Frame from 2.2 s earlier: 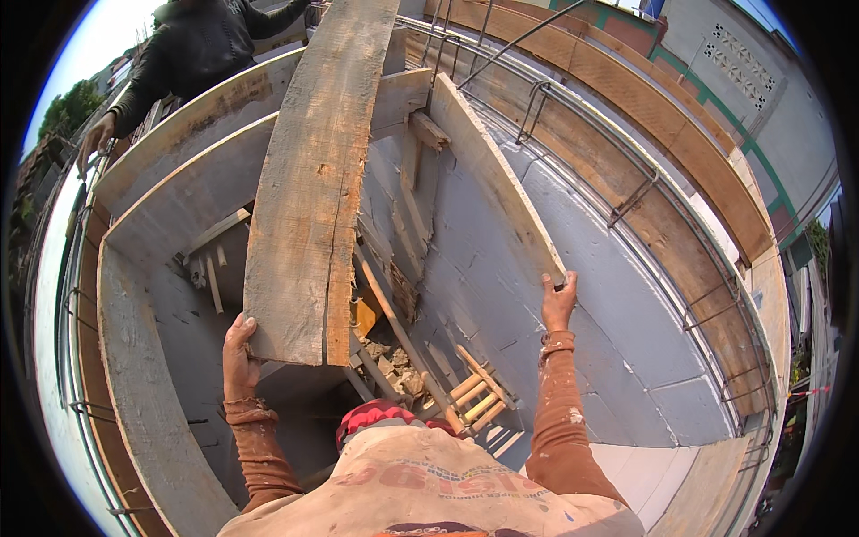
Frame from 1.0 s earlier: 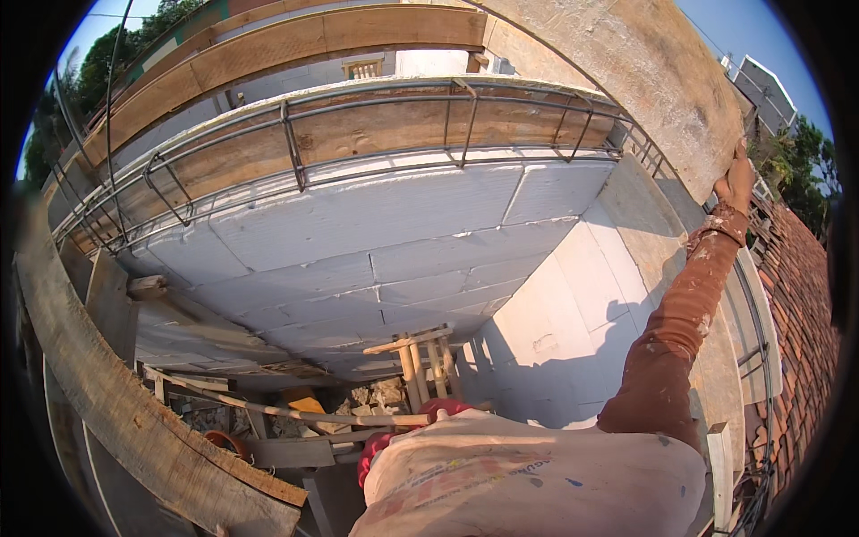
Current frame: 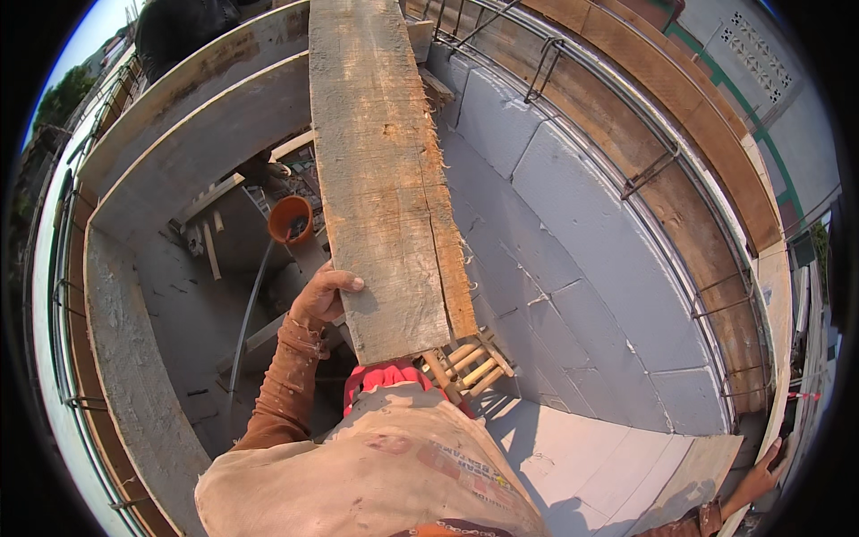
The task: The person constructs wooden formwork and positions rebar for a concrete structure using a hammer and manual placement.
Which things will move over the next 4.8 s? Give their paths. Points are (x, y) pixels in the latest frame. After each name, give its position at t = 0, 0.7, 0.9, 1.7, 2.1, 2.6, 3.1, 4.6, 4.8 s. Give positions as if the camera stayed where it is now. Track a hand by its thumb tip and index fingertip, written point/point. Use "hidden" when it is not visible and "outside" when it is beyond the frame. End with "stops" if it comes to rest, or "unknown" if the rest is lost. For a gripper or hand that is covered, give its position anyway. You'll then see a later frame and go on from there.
long cement-stained wooden plank: (378, 161) (502, 171) (569, 208) (619, 227) (620, 223) (615, 226) (621, 224) (640, 234) (635, 231)
left hand: (356, 282)/(374, 252) (493, 328)/(513, 267) (455, 122)/(485, 132) (564, 169)/(576, 180) (566, 163)/(561, 173) (548, 146)/(544, 155) (544, 142)/(541, 153) (657, 195)/(638, 187) (661, 198)/(641, 190)
right hand: (764, 425)/(775, 415) (560, 409)/(587, 399) (647, 453)/(663, 443) (716, 435)/(716, 436) (721, 407)/(723, 407) (709, 380)/(711, 380) (716, 357)/(720, 359) (752, 377)/(735, 325) (750, 363)/(734, 314)

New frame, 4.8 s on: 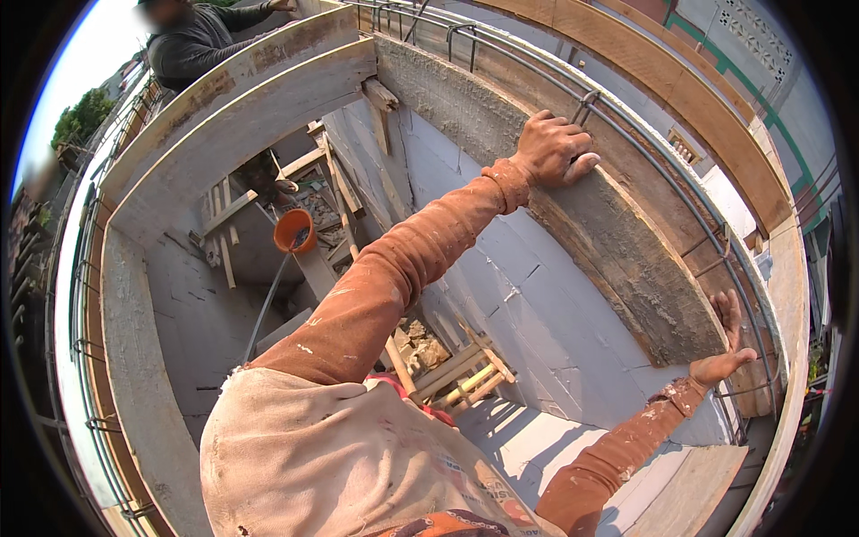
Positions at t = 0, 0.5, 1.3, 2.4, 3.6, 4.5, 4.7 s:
long cement-stained wooden plank: (577, 201) (577, 193) (582, 209) hidden (573, 183) (560, 193) (565, 186)
right hand: (752, 353)/(729, 293) (759, 352)/(741, 303) (611, 409)/(624, 403) (371, 467)/(377, 477) (344, 462)/(356, 473) (562, 383)/(565, 382) (625, 333)/(628, 334)

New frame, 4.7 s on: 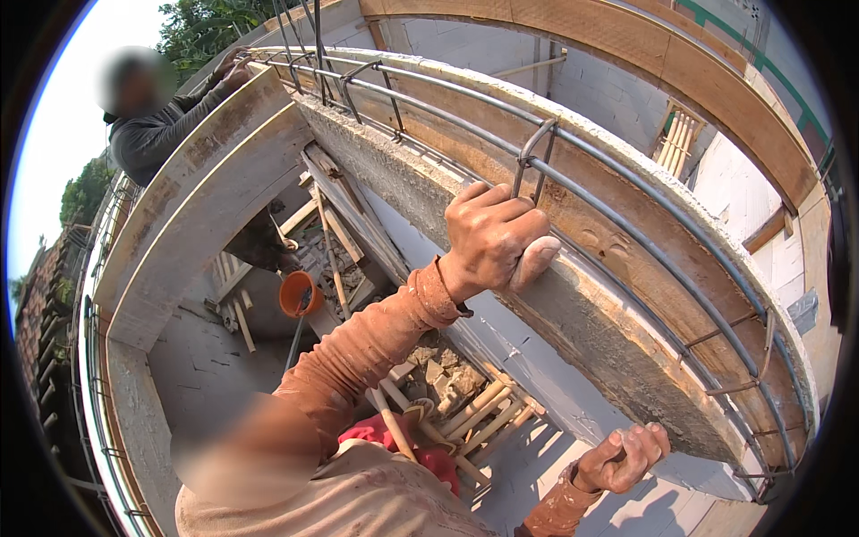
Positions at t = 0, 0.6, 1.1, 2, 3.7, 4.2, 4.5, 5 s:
long cement-stained wooden plank: (523, 282) (521, 271) (467, 223) (491, 179) (560, 186) (537, 184) (528, 187) (525, 188)
wooden-handled claw hammer: hidden hidden hidden hidden (204, 121) (311, 108) stops
left hand: (558, 238)/(528, 238) (543, 252)/(513, 250) (579, 240)/(545, 238) (647, 237)/(626, 235) (682, 304)/(670, 276) (669, 322)/(658, 295) (663, 325)/(654, 296) (664, 330)/(657, 300)
right hand: (622, 435)/(626, 434) (597, 395)/(613, 385) (616, 384)/(640, 371) (473, 355)/(490, 348) (181, 120)/(203, 114) (288, 89)/(304, 94) (288, 90)/(305, 94) (294, 92)/(311, 97)

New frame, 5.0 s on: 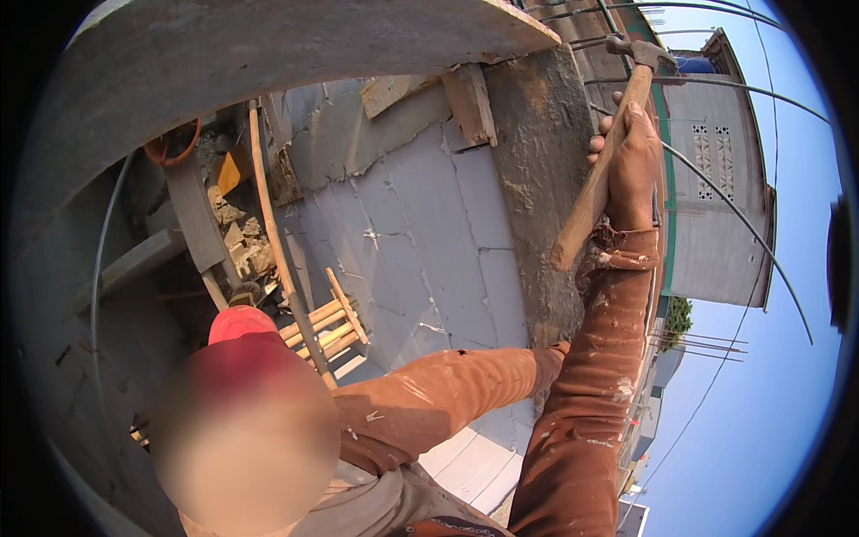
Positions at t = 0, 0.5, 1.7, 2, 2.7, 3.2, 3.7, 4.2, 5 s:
long cement-stained wooden plank: (540, 242) (536, 241) (547, 267) (550, 283) (567, 319) (553, 288) (555, 291) (565, 333) (562, 343)
short pale wooden board: hidden hidden (593, 492) (593, 492) (593, 492) (593, 492) (593, 492) (605, 472) (598, 512)
wooden-handled claw hammer: (607, 148) (597, 150) (713, 351) (665, 360) (639, 360) (652, 334) stops
left hand: (584, 391)/(584, 376) (582, 395)/(582, 379) (588, 383)/(587, 359) (588, 379)/(587, 352) (591, 375)/(594, 352) (587, 373)/(589, 350) (580, 366)/(580, 348) (589, 374)/(592, 346) (590, 351)/(603, 324)
right hand: (621, 103)/(599, 102) (613, 106)/(592, 106) (699, 352)/(715, 330) (655, 365)/(668, 353) (629, 346)/(641, 339) (646, 326)/(654, 319) (648, 308)/(659, 304) (607, 482)/(623, 483) outside

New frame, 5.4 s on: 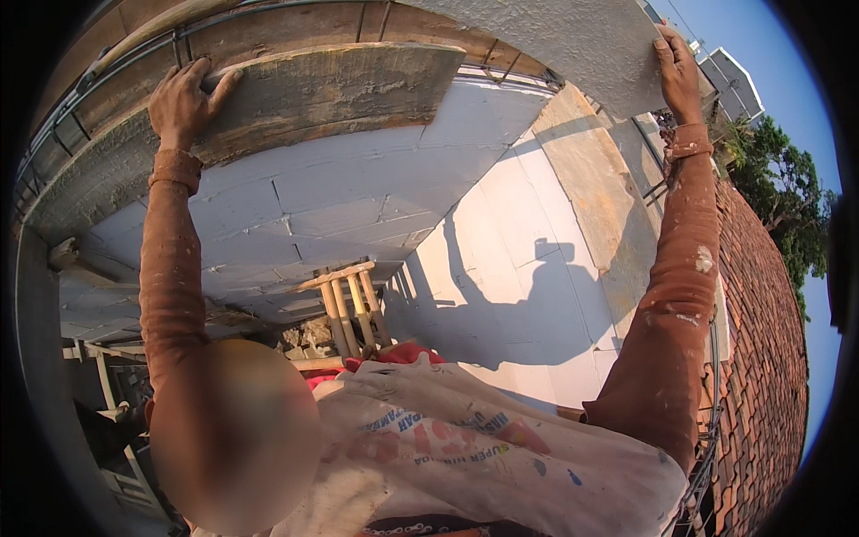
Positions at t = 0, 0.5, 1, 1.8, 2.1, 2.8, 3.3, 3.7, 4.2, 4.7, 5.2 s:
short pale wooden board: (570, 34) (459, 17) (462, 25) (454, 26) (450, 17) (453, 24) (451, 18) (460, 21) (461, 26) (467, 25) (472, 19)
left hand: (236, 73)/(207, 71) (233, 73)/(202, 76) (224, 78)/(195, 81) (225, 77)/(196, 79) (223, 77)/(194, 79) (221, 79)/(191, 83) (221, 79)/(194, 80) (228, 85)/(199, 86) (225, 85)/(197, 85) (227, 85)/(198, 87) (238, 85)/(206, 83)
right hand: (657, 43)/(652, 27) (595, 26)/(598, 10) (592, 20)/(590, 7) (588, 20)/(595, 10) (589, 16)/(596, 7) (584, 17)/outside (586, 11)/outside (582, 13)/outside (583, 17)/outside (581, 19)/(571, 2) (571, 16)/outside

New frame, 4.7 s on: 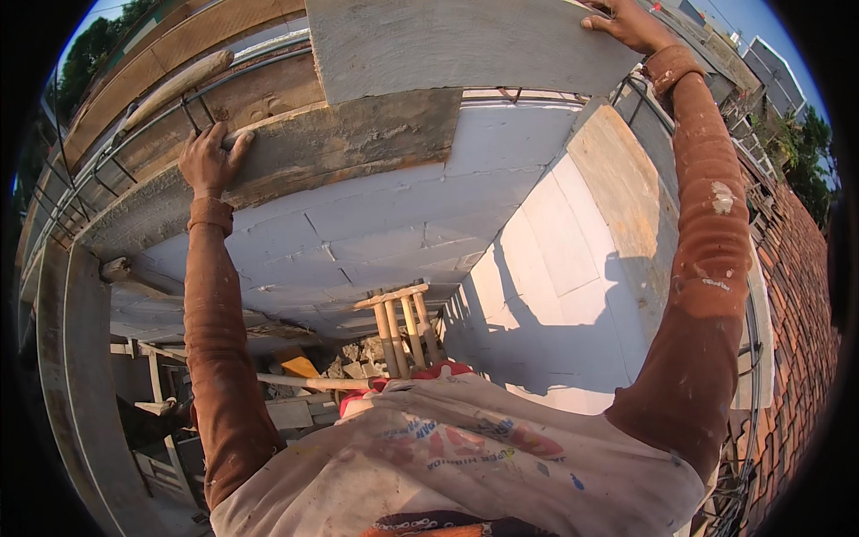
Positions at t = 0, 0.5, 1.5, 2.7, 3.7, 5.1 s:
short pale wooden board: (476, 44) (480, 37) (471, 27) (472, 16) (506, 228) (627, 60)
left hand: (249, 132)/(224, 135) (258, 132)/(231, 131) (267, 128)/(237, 133) stops
right hand: (587, 18)/(573, 1) (579, 17)/outside (563, 29)/outside (575, 18)/outside (529, 256)/(536, 261) (695, 133)/(696, 108)

